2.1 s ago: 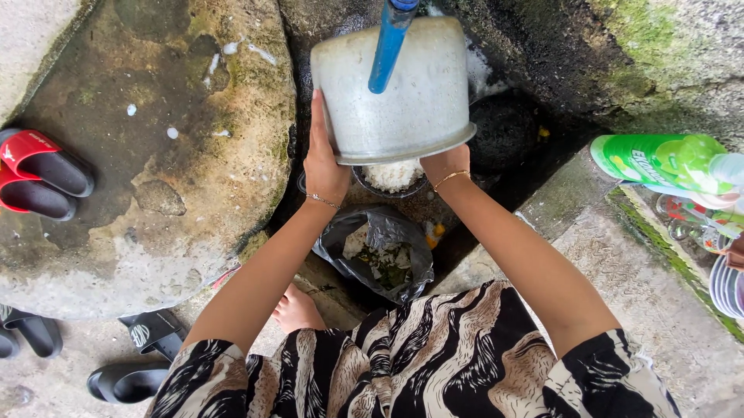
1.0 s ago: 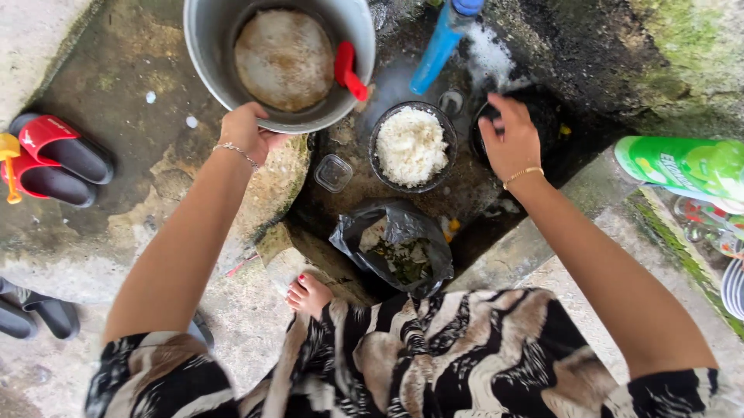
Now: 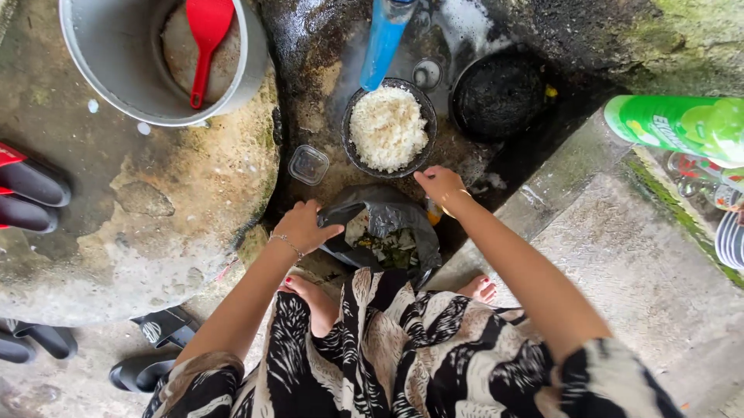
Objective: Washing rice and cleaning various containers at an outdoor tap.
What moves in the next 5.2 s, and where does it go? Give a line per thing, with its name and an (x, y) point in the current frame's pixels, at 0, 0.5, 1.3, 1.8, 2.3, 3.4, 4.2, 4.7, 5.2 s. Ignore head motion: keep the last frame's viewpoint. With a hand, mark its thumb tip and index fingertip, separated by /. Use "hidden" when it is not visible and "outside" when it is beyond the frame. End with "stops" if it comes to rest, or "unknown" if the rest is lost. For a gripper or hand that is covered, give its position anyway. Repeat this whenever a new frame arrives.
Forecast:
round black mesh strainer: (388, 128) (377, 124) (403, 110) (420, 95) (384, 99) (392, 174) (389, 187) (368, 170) (359, 181)
black plastic bag: (381, 232) (367, 225) (366, 187) (361, 173) (370, 190) (374, 177) (369, 184) (368, 175) (363, 176)
left hand: (344, 230)/(322, 207) (342, 225)/(330, 220) (322, 167)/(320, 169) (333, 150)/(330, 150) (320, 121)/(323, 115) (363, 136)/(361, 123) (364, 129)/(363, 117) (364, 125)/(366, 113) (353, 127)/(358, 117)
right hand: (415, 177)/(426, 175) (394, 167)/(408, 161) (428, 156)/(436, 144) (442, 146)/(449, 126) (438, 137)/(435, 106) (407, 166)/(410, 121) (388, 129)/(393, 116) (402, 184)/(395, 171) (373, 199)/(387, 171)

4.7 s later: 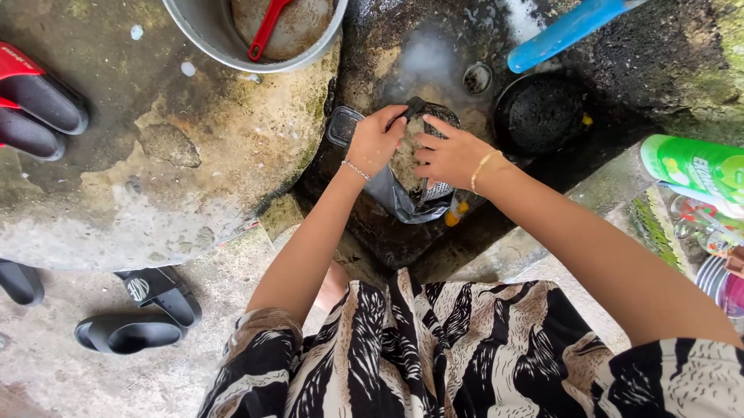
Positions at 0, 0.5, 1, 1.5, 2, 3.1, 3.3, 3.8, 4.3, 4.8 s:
round black mesh strainer: (437, 157) (429, 165) (441, 166) (467, 175) (481, 175) (560, 97) (568, 99) (580, 101) stops
black plastic bag: (407, 168) (401, 168) (405, 169) (419, 169) (409, 163) (397, 158) (400, 160) (398, 161) (423, 166) (431, 165)
left hand: (404, 121)/(406, 110) (391, 121)/(396, 113) (398, 123)/(403, 116) (395, 124)/(399, 115) (394, 123)/(397, 115) (372, 128)/(374, 120) (373, 128)/(372, 120) (378, 143)/(368, 132) (389, 160)/(373, 150) (383, 184)/(368, 175)
right hand: (430, 184)/(426, 170) (402, 193)/(418, 169) (427, 202)/(454, 179) (439, 224)/(466, 207) (416, 225)/(440, 206) (519, 155)/(526, 152) (522, 153)/(535, 138) (401, 196)/(414, 188) (481, 191)/(488, 178) (488, 175)/(500, 170)

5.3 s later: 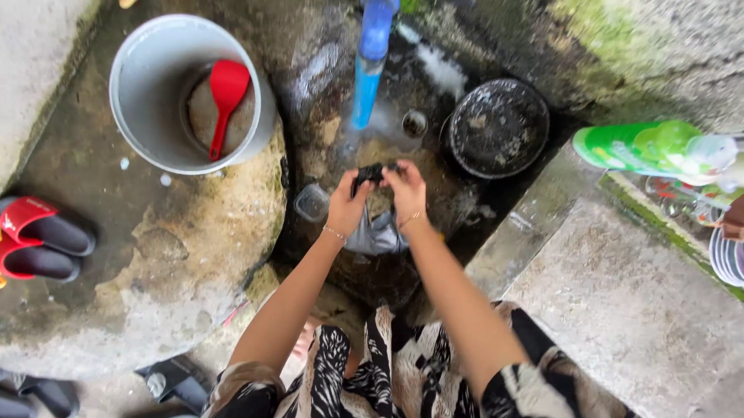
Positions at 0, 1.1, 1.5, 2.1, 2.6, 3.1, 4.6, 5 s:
black plastic bag: (377, 215) (378, 219) (384, 224) (384, 220) (384, 218) (391, 219) (383, 223) (388, 219)
left hand: (369, 184)/(366, 176) (377, 188)/(372, 183) (379, 192)/(372, 188) (383, 207)/(380, 201) (364, 240)/(360, 238) (377, 195)/(382, 197) (392, 211)/(380, 220) (390, 213)/(388, 206)
right hand: (385, 170)/(390, 163) (383, 187)/(383, 185) (387, 209)/(386, 208) (393, 203)/(401, 188) (408, 189)/(417, 189) (401, 208)/(406, 204) (395, 202)/(393, 201) (387, 222)/(386, 213)

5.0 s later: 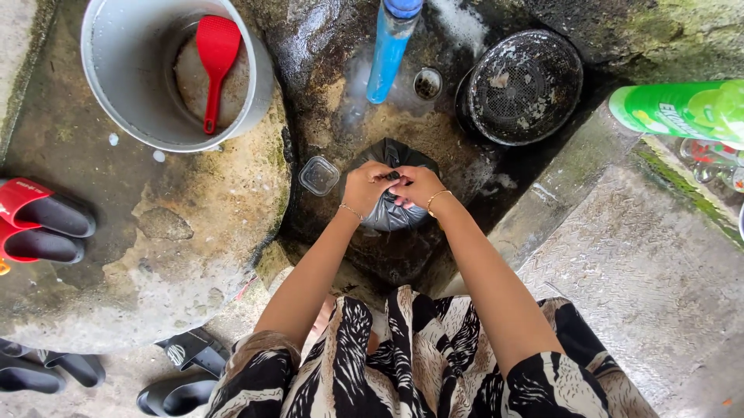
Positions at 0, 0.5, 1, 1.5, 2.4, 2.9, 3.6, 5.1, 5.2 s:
black plastic bag: (392, 186) (391, 187) (393, 186) (395, 184) (399, 185) (235, 194) (218, 197) stops
left hand: (394, 180)/(392, 172) (386, 178)/(377, 173) (388, 191)/(388, 181) (404, 189)/(398, 177) (390, 203)/(381, 193) (227, 224)/(217, 226) (195, 132)/(179, 141) unknown
right hand: (391, 190)/(389, 179) (390, 176)/(396, 164) (408, 174)/(410, 168) (410, 177)/(413, 174) (470, 179)/(467, 160) (434, 188)/(431, 172) (420, 195)/(416, 177) (459, 191)/(459, 174) (477, 189)/(475, 172)

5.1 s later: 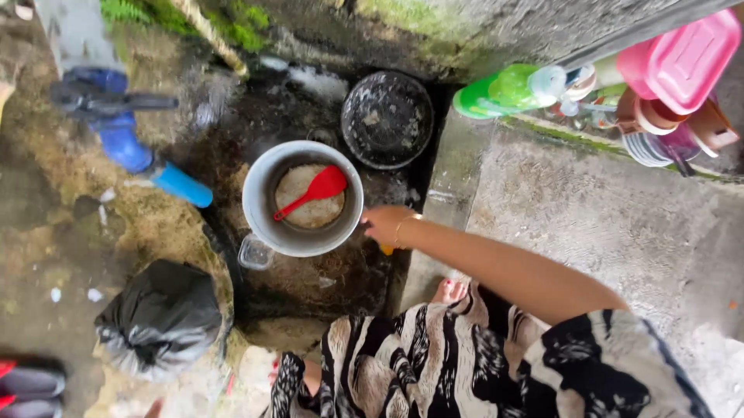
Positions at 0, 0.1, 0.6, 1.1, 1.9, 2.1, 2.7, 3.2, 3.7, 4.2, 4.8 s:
large aluminium pot: (302, 199) (302, 199) (302, 199) (302, 199) (309, 216) (303, 220) (300, 220) (294, 220) stops
clear plastic tub with sponge: hidden hidden hidden hidden (476, 178) (474, 175) (463, 213) (284, 213) (372, 197) (463, 205) (434, 219)
green dish soap bottle: (502, 93) (502, 93) (502, 93) (502, 93) (502, 93) (502, 93) (502, 93) (502, 93) (502, 93) (502, 93) (369, 148)
translucent flip-top bottle cap: (548, 81) (548, 81) (548, 81) (548, 81) (548, 81) (548, 81) (548, 81) (548, 81) (548, 81) (548, 81) (402, 132)
right hand: (370, 238)/(366, 224) (382, 232)/(377, 217) (398, 227)/(394, 214) (403, 242)/(400, 228) (424, 223)/(417, 205) (442, 216)/(436, 192) (459, 184)/(451, 178) (330, 193)/(339, 183) (483, 154)/(510, 143) (506, 144)/(554, 101) (394, 182)/(396, 111)

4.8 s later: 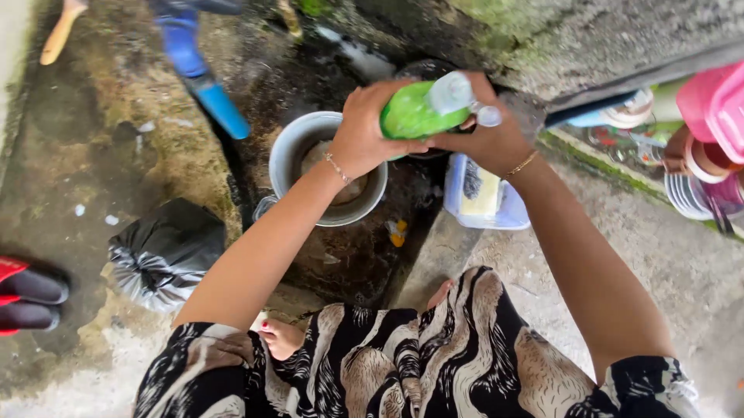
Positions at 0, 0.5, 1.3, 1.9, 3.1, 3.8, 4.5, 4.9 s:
green dish soap bottle: (416, 111) (279, 144) (279, 151) (278, 146) (285, 156) (284, 169) (348, 207) (406, 231)
translucent flip-top bottle cap: (453, 92) (275, 121) (258, 97) (231, 124) (228, 115) (278, 53) (516, 132) (508, 190)
black tap lever: (209, 5) (213, 4) (221, 4) (184, 37) (164, 23) outside (238, 9) (238, 9)
left hand: (422, 152)/(410, 78) (302, 164)/(266, 130) (296, 170)/(263, 137) (297, 168)/(263, 136) (297, 172)/(269, 134) (297, 180)/(273, 141) (367, 208)/(353, 158) (448, 225)/(426, 204)
right hand: (434, 149)/(451, 75) (289, 137)/(289, 106) (295, 121)/outside (276, 141)/(230, 32) (271, 132)/(218, 58) (302, 79)/(255, 9) (499, 142)/(508, 123) (492, 201)/(499, 187)

